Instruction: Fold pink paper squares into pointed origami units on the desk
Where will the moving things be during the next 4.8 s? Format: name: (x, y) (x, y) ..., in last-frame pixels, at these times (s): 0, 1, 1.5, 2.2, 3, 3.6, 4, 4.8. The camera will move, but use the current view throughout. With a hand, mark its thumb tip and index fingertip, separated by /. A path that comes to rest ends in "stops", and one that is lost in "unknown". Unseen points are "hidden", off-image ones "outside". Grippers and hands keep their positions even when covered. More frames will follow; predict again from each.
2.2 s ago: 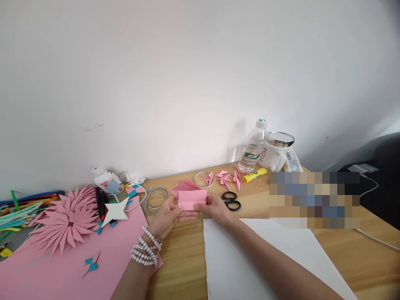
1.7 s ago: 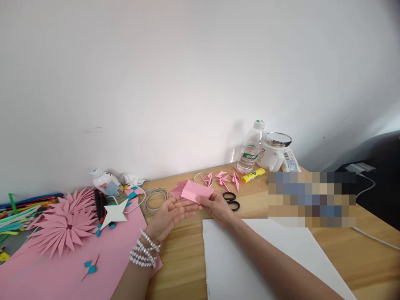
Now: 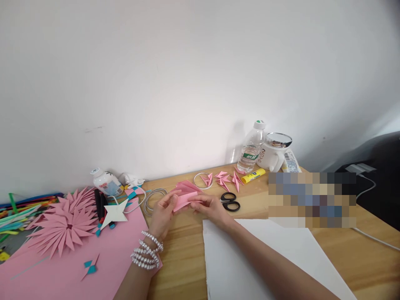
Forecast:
left hand: (178, 197)/(182, 192) (185, 204)/(186, 201) (185, 201)/(181, 200) (184, 200)/(176, 186) (187, 202)/(185, 198) (187, 202)/(186, 195) (184, 200)/(185, 197) (184, 199)/(185, 196)

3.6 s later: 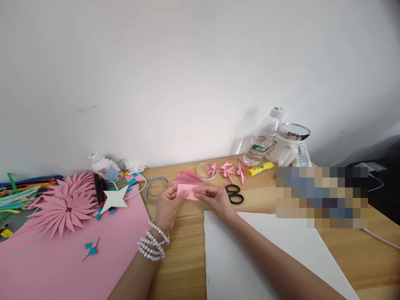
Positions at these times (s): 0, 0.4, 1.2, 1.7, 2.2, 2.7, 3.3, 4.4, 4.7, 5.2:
right hand: (197, 195)/(194, 191) (196, 195)/(191, 189) (194, 197)/(189, 190) (194, 198)/(187, 187) (195, 201)/(186, 189) (194, 201)/(185, 188) (193, 202)/(188, 190) (191, 201)/(191, 189) (190, 200)/(188, 190) (192, 200)/(197, 190)

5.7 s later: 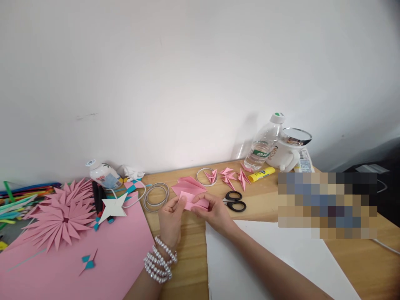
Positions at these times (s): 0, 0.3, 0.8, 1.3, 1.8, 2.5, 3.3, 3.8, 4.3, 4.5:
left hand: (186, 198)/(187, 194) (186, 198)/(188, 194) (194, 204)/(193, 194) (193, 202)/(195, 200) (191, 200)/(194, 200) (189, 199)/(191, 201) (186, 197)/(186, 198) (186, 197)/(186, 196) (192, 203)/(189, 198) (193, 204)/(189, 198)
right hand: (194, 210)/(194, 206) (193, 208)/(193, 205) (196, 208)/(193, 205) (195, 208)/(193, 204) (195, 208)/(194, 206) (197, 208)/(195, 203) (199, 204)/(202, 195) (198, 203)/(195, 198) stops

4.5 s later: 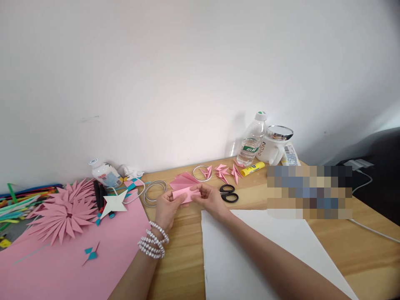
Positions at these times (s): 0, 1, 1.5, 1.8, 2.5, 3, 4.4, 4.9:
left hand: (188, 195)/(185, 191) (184, 195)/(181, 193) (186, 195)/(185, 192) (187, 195)/(185, 195) (192, 201)/(187, 193) (187, 200)/(179, 188) (182, 196)/(180, 187) (174, 186)/(173, 181)
right hand: (192, 198)/(192, 190) (193, 199)/(191, 190) (190, 201)/(192, 187) (190, 201)/(190, 196) (190, 198)/(189, 194) (191, 198)/(190, 194) (193, 202)/(187, 200) (195, 197)/(192, 191)

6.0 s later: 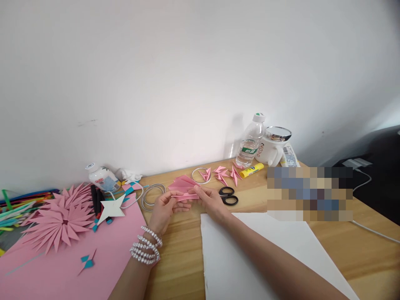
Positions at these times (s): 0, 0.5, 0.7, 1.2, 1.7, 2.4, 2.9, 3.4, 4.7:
pink paper square folded into a strip: (185, 196) (187, 199) (188, 199) (190, 197) (191, 198) (193, 203) (190, 194) (199, 192) (183, 240)
pink paper square: (183, 183) (183, 183) (183, 183) (183, 183) (183, 183) (183, 183) (183, 183) (183, 183) (184, 197)
left hand: (182, 196)/(182, 195) (187, 200)/(185, 196) (192, 204)/(190, 204) (193, 201)/(194, 207) (197, 205)/(197, 210) (200, 213)/(203, 208) (194, 203)/(196, 205) (190, 199)/(191, 202) (177, 194)/(169, 188)
right hand: (195, 190)/(189, 194) (192, 196)/(192, 189) (190, 200)/(192, 189) (191, 198)/(192, 192) (191, 199)/(192, 192) (195, 191)/(196, 196) (195, 193)/(196, 193) (204, 183)/(202, 185) (197, 193)/(196, 190)

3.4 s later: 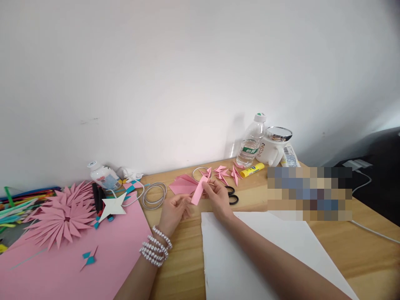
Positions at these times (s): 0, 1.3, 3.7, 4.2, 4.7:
pink paper square folded into a strip: (199, 190) (184, 238) stops
pink paper square: (183, 185) (186, 194) (190, 198) (189, 195) (186, 198)
left hand: (191, 197)/(191, 200) (178, 192)/(170, 186) (184, 194)/(184, 190) stops
right hand: (204, 182)/(203, 184) (198, 192)/(196, 189) unknown

